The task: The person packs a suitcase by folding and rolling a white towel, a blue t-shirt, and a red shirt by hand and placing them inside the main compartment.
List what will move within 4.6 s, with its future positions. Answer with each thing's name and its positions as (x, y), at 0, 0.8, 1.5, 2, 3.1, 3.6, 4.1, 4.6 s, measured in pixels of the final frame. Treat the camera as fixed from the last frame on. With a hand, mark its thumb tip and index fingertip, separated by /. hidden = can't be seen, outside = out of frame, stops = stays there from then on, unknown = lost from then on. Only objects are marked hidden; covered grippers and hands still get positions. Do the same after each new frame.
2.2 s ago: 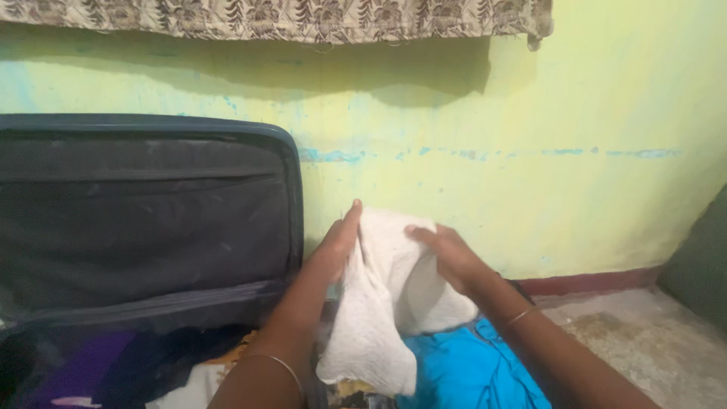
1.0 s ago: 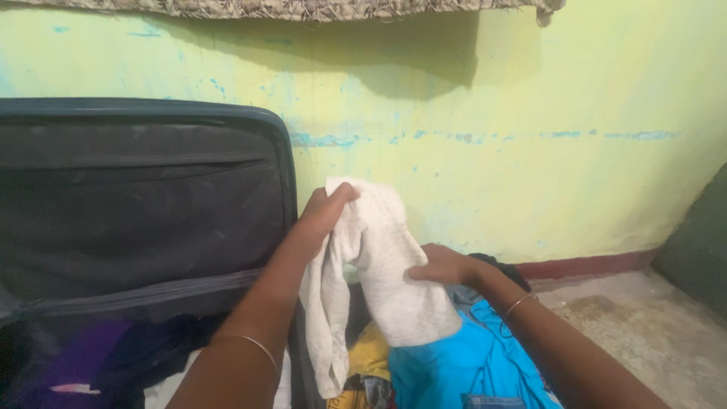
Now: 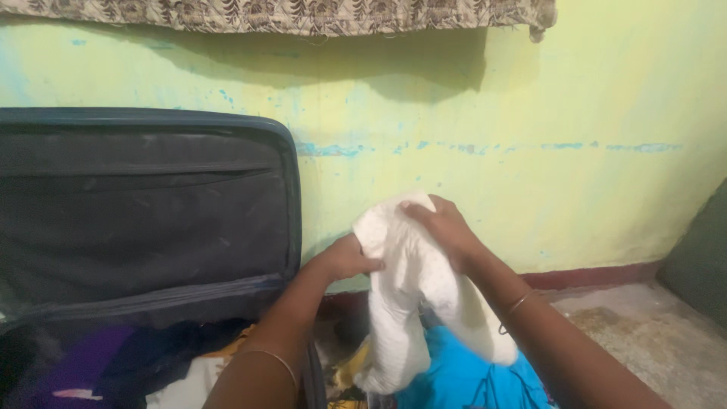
white towel: (411, 278) (386, 275) (359, 246) (369, 258) (397, 305) (372, 272) (354, 306) (348, 297)
left hand: (383, 264)/(384, 243) (372, 235)/(354, 208) (353, 195)/(349, 187) (344, 199)/(334, 182) (370, 234)/(346, 242) (367, 225)/(374, 228) (367, 277)/(378, 262) (364, 248)/(353, 247)
right hand: (405, 205)/(399, 206) (408, 256)/(402, 240) (382, 255)/(387, 200) (403, 238)/(389, 213) (412, 250)/(389, 247) (397, 218)/(388, 221) (400, 243)/(409, 199) (403, 254)/(395, 236)

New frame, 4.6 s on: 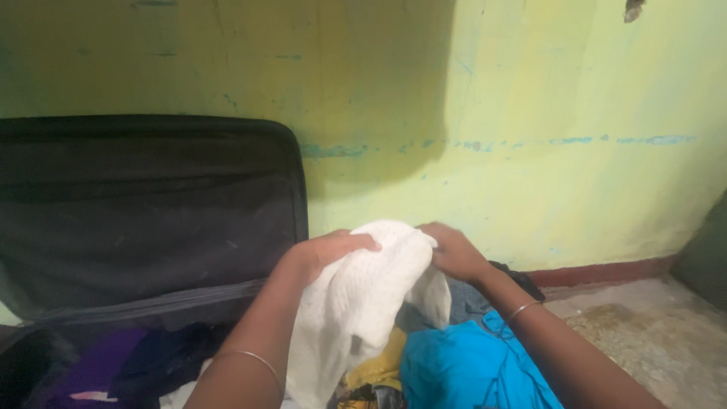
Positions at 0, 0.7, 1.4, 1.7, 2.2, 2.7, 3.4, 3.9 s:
white towel: (361, 295) (387, 275) (388, 265) (387, 257) (396, 261) (374, 257) (403, 242) (402, 233)
left hand: (378, 245)/(364, 244) (399, 258)/(396, 248) (384, 199)/(392, 200) (375, 190)/(381, 188) (389, 207)/(369, 199) (365, 216)/(367, 211) (372, 200)/(375, 207) (385, 211)/(388, 208)
right hand: (417, 250)/(408, 232) (418, 214)/(418, 201) (409, 217)/(404, 202) (419, 208)/(390, 212) (421, 226)/(409, 220) (412, 200)/(408, 206) (419, 195)/(415, 189) (414, 203)/(431, 164)

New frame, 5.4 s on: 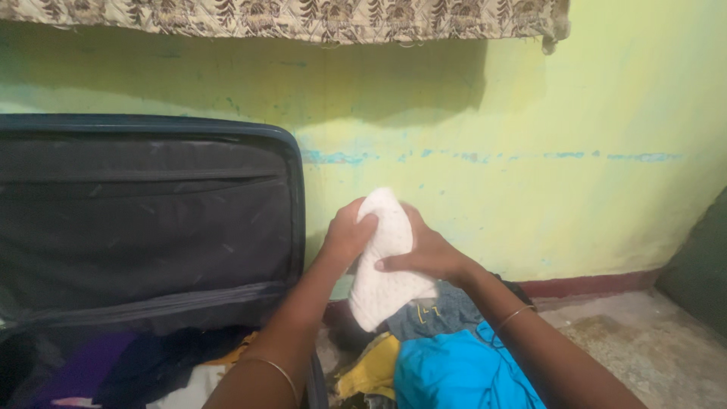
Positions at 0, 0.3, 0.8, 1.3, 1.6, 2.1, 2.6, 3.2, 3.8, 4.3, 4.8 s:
white towel: (384, 256) (394, 235) (367, 246) (382, 239) (383, 241) (395, 222) (375, 226) (347, 256) (292, 243) (213, 287) (114, 345)
left hand: (374, 217)/(374, 201) (367, 216)/(350, 201) (359, 217)/(363, 214) (355, 205)/(367, 204) (348, 203)/(381, 209) (391, 226)/(388, 218) (355, 193)/(344, 194) (336, 224)/(335, 206) (283, 247)/(273, 240) (198, 259)/(210, 270) (93, 322)/(59, 344)
right hand: (380, 265)/(392, 204) (396, 245)/(429, 220) (383, 233)/(380, 222) (405, 223)/(394, 228) (411, 228)/(388, 226) (412, 208)/(418, 202) (407, 227)/(390, 209) (363, 201)/(358, 196) (315, 238)/(317, 216) (237, 268)/(245, 250) (149, 326)/(177, 292)

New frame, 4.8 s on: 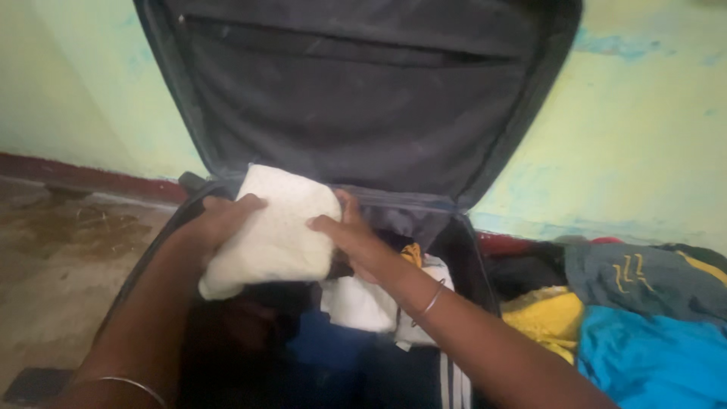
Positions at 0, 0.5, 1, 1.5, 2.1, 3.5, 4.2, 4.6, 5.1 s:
white towel: (276, 231) (248, 268) (255, 269) (246, 283) (237, 279) stops
blue t-shirt: (653, 358) (653, 358) (653, 358) (653, 358) (653, 358) (653, 358) (712, 394) outside outside
left hand: (258, 203)/(228, 215) (242, 241)/(220, 235) (240, 256)/(231, 222) (265, 263)/(246, 227) (301, 200)/(291, 206) (627, 296)/(604, 275) (677, 337)/(635, 302) outside (652, 228)/(652, 163)
right hand: (312, 222)/(332, 195) (277, 265)/(296, 239) (283, 268)/(299, 250) (272, 287)/(281, 247) (329, 216)/(332, 206) (653, 274)/(651, 271) (665, 276)/(663, 269) outside/(720, 204) (707, 200)/(713, 183)

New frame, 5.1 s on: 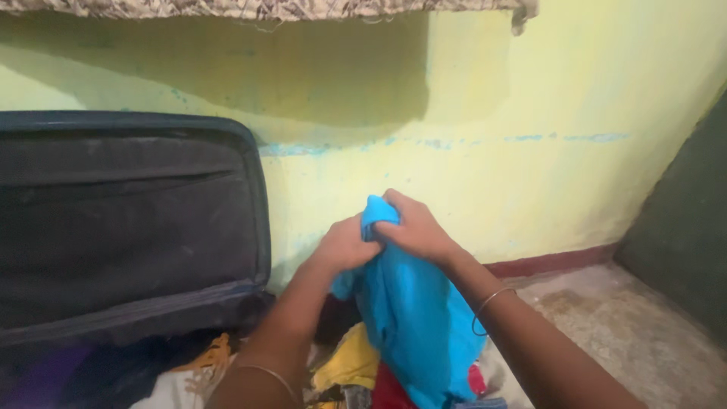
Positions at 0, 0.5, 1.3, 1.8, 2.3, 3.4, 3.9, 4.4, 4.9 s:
blue t-shirt: (411, 307) (344, 288) (368, 294) (365, 310) (371, 301) (383, 306) (395, 268) (371, 246) (375, 281)
black and white striped garment: hidden (410, 342) (426, 254) (419, 363) stops
left hand: (376, 247)/(365, 204) (340, 230)/(330, 212) (350, 324)/(352, 303) (381, 261)/(380, 239) (365, 239)/(362, 234) (377, 281)/(393, 247) (296, 213)/(296, 205) (314, 149)/(308, 134) (306, 191)/(283, 201)
right hand: (383, 224)/(389, 210) (393, 252)/(401, 239) (428, 200)/(417, 202) (380, 274)/(376, 238) (396, 272)/(394, 240) (405, 261)/(408, 248) (425, 214)/(431, 201) (473, 144)/(474, 135) (434, 205)/(461, 215)

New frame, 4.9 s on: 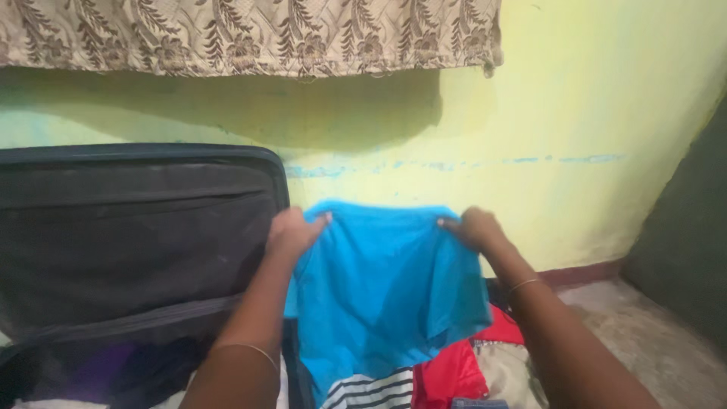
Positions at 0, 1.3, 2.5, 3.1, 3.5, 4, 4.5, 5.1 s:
blue t-shirt: (386, 290) (383, 315) (402, 290) (350, 265) (342, 268) (337, 238) (352, 269) (347, 296)
black and white striped garment: (369, 392) (369, 392) (369, 392) (369, 392) (369, 392) (377, 371) (440, 375) (440, 375)
left hand: (322, 207)/(301, 217) (354, 221)/(359, 228) (396, 219)/(390, 208) (326, 170)/(317, 176) (326, 173)/(317, 175) (284, 167)/(278, 174) (253, 192)/(244, 197) (320, 183)/(311, 186)
right hand: (441, 219)/(467, 228) (386, 245)/(382, 233) (394, 200)/(388, 192) (394, 263)/(392, 248) (365, 288)/(354, 277) (399, 257)/(404, 255) (404, 233)/(393, 222) (389, 305)/(386, 270)

